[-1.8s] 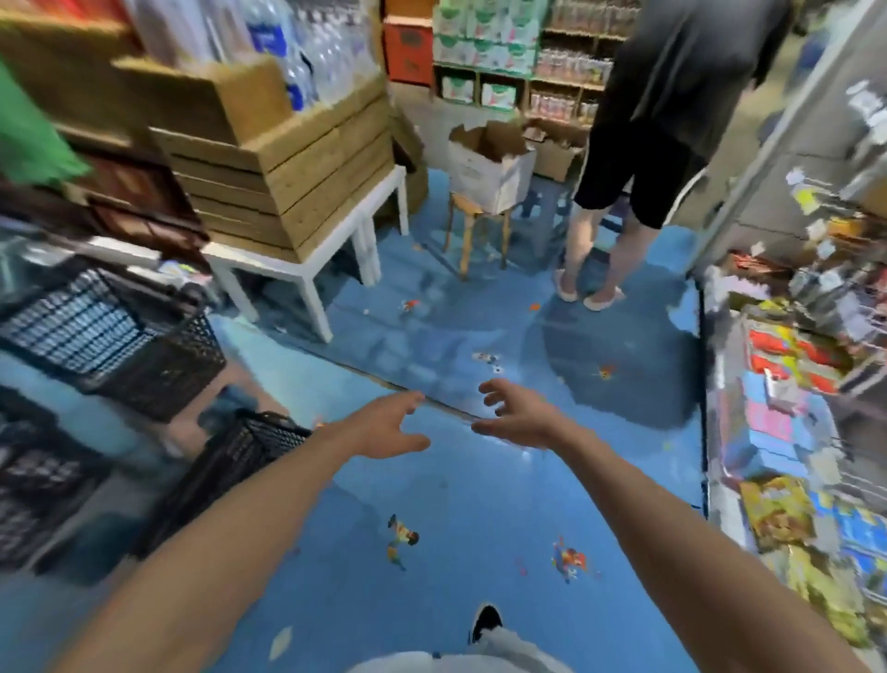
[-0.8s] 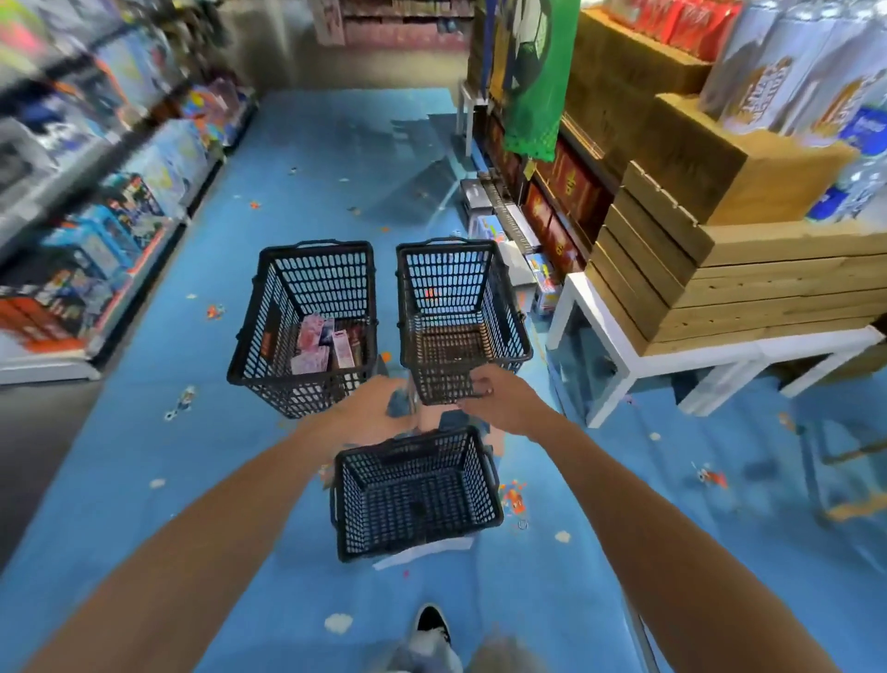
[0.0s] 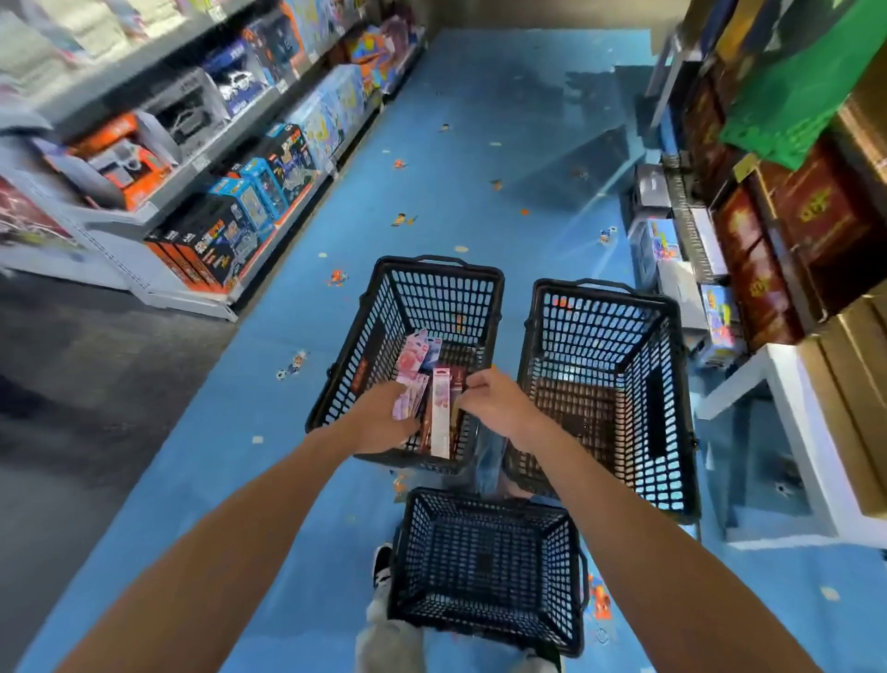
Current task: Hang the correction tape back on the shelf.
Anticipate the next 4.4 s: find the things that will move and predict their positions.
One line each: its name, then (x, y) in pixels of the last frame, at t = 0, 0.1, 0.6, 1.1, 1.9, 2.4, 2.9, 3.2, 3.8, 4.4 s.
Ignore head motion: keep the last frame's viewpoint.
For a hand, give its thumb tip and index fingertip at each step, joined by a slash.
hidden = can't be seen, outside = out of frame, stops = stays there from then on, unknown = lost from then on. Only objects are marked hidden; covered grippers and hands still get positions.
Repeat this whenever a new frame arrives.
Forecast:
purple correction tape pack: (409, 394) (409, 394) (409, 394) (397, 402) (397, 398) (402, 388) (423, 415) (368, 507) outside hidden
left hand: (417, 420)/(400, 388) (405, 412)/(394, 391) (395, 400)/(390, 394) (396, 408)/(394, 410) (407, 404)/(394, 402) (406, 402)/(402, 389) (411, 419)/(431, 422) (352, 486)/(375, 494) outside unknown
right hand: (457, 399)/(465, 386) (439, 393)/(451, 384) (417, 400)/(422, 398) (392, 405)/(400, 410) (406, 402)/(395, 399) (390, 380)/(392, 388) (411, 408)/(414, 413) (351, 509)/(351, 510) outside unknown

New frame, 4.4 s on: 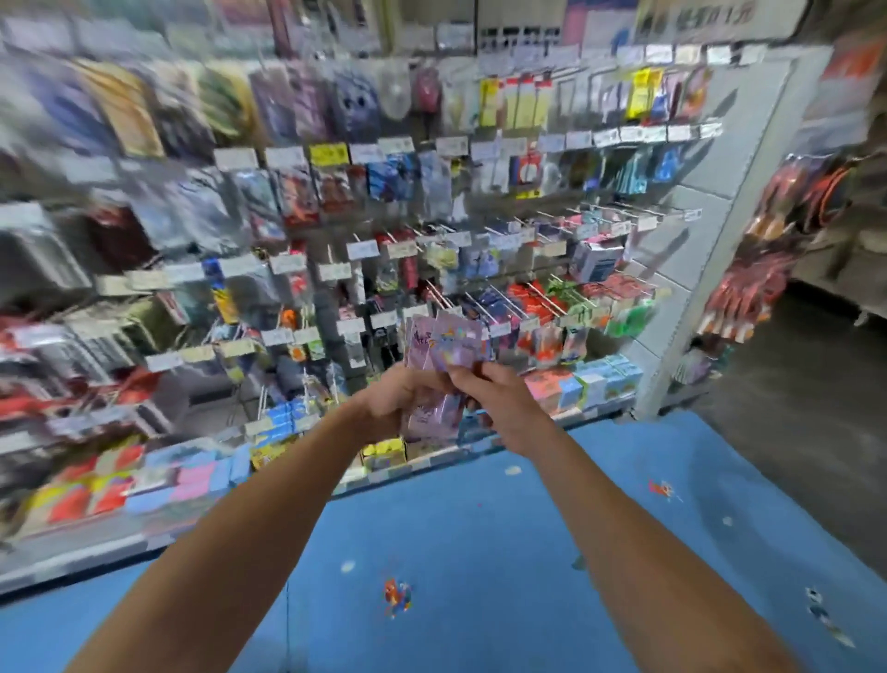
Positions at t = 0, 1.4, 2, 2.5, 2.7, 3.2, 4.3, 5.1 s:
purple correction tape pack: (446, 372) (319, 116) (315, 96) (309, 97) (308, 101) hidden hidden hidden
pink correction tape pack: hidden (281, 122) (275, 110) (271, 105) (277, 103) (299, 101) (307, 85) hidden
purple correction tape pack: hidden hidden hidden hidden hidden (272, 94) (292, 99) (305, 97)
left hand: (454, 399)/(462, 397) (311, 120)/(306, 132) (291, 108)/(295, 115) (283, 101)/(292, 109) (291, 98)/(294, 109) (302, 104)/(303, 107) (298, 92)/(293, 82) (312, 90)/(303, 95)
right hand: (451, 373)/(453, 386) (321, 130)/(316, 122) (314, 95)/(312, 93) (308, 92)/(314, 108) (313, 103)/(322, 114) (293, 88)/(297, 95) (326, 84)/(323, 94) (313, 86)/(317, 106)

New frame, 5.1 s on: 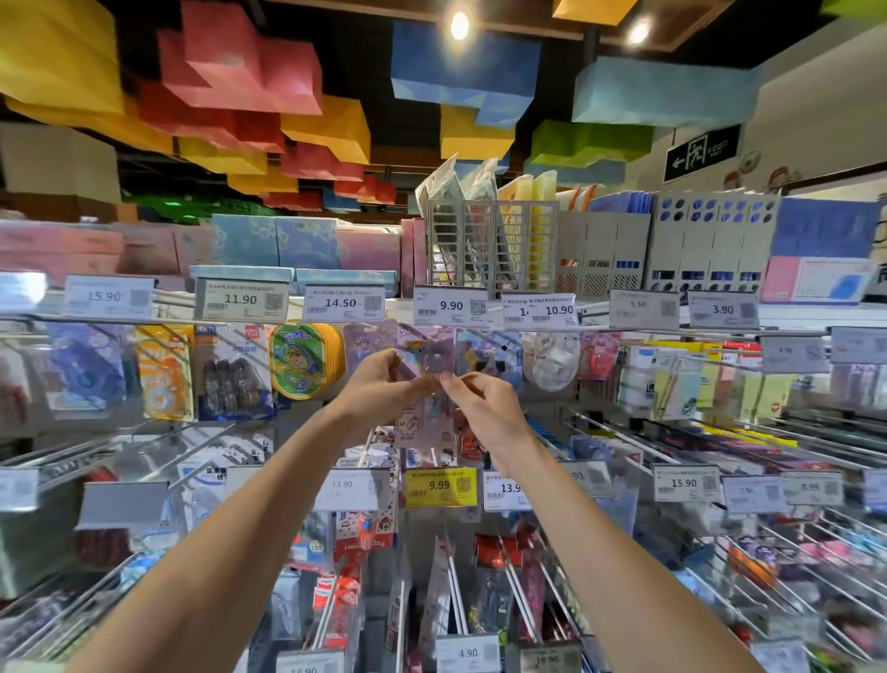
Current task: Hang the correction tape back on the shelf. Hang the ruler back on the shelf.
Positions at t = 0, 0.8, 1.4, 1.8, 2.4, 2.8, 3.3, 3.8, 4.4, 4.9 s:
left hand: (440, 377)/(422, 378) (414, 425)/(408, 417) outside unknown
right hand: (443, 372)/(442, 398) (473, 420)/(479, 416) outside unknown

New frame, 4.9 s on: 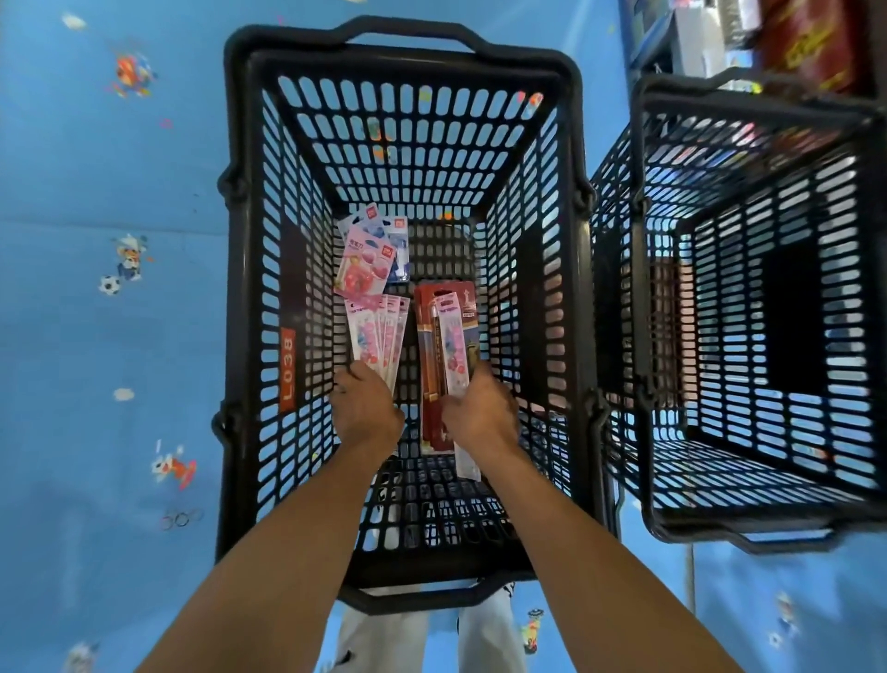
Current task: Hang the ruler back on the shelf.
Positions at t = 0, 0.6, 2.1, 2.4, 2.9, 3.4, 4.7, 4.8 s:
pink packaged ruler: (456, 382) (457, 380) (490, 488) (405, 668) outside outside hidden hidden
bunch of pink packaged rulers: (374, 361) (364, 358) (503, 599) outside outside hidden hidden hidden
left hand: (398, 417)/(359, 380) (383, 408)/(355, 373) (578, 633)/(481, 568) outside outside unknown
right hand: (452, 396)/(469, 371) (453, 397)/(467, 371) (460, 540)/(488, 605) outside outside unknown

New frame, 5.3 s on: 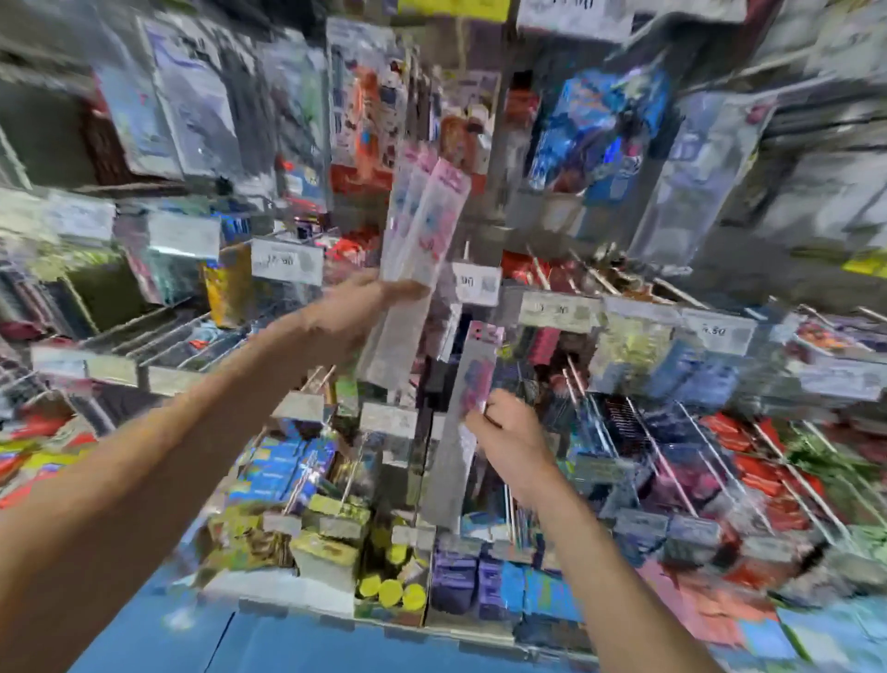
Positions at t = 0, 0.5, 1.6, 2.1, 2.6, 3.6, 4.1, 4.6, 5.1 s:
pink packaged ruler: (462, 423) (444, 414) (441, 358) (409, 457) (409, 457) hidden hidden hidden hidden
pink packaged ruler: hidden hidden hidden (433, 323) (452, 399) (454, 339) (420, 415) stops
pink packaged ruler: hidden hidden hidden hidden hidden hidden (403, 400) (433, 461) (438, 421)
bunch of pink packaged rulers: (413, 266) (401, 230) (402, 268) (396, 284) (398, 265) (395, 265) (404, 266) (394, 264) (393, 263)
left hand: (429, 291)/(423, 291) (420, 271)/(430, 252) (427, 295)/(433, 275) (441, 372)/(426, 313) (415, 288)/(418, 272) (415, 276)/(419, 294) (442, 327)/(437, 313) (403, 277)/(419, 245) (408, 280)/(413, 234)
right hand: (470, 417)/(475, 423) (463, 382)/(460, 378) (453, 328)/(462, 330) (433, 337)/(437, 338) (455, 399)/(468, 422) (458, 346)/(475, 345) (436, 319)/(429, 336) (468, 375)/(475, 396) (462, 371)/(462, 376)

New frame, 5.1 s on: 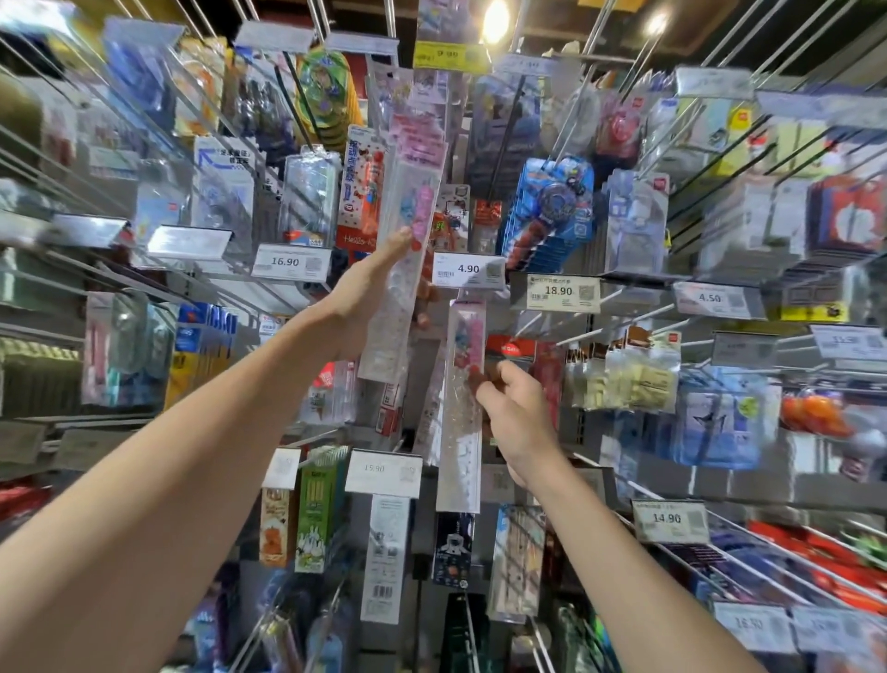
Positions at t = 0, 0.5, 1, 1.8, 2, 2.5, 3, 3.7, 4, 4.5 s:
pink packaged ruler: (462, 405) (462, 403) (447, 391) (422, 403) stops
pink packaged ruler: hidden hidden hidden (433, 298) (453, 298) (465, 408) (458, 396) (477, 393) stops
bunch of pink packaged rulers: (402, 250) (405, 252) (410, 269) (419, 231) (405, 251) (404, 261) stops
left hand: (422, 235)/(417, 242) (420, 233)/(418, 236) (423, 265)/(432, 271) (447, 280)/(444, 292) (425, 236)/(439, 276) (420, 233)/(430, 289) (418, 232)/(425, 282) (420, 238)/(431, 296) stops
right hand: (474, 385)/(474, 398) (481, 394)/(476, 397) (458, 376)/(468, 398) (441, 298)/(437, 298) (452, 311)/(458, 314) (468, 399)/(463, 392) (470, 389)/(462, 382) (477, 369)/(484, 378) (476, 366)/(482, 379) (477, 358)/(487, 375)

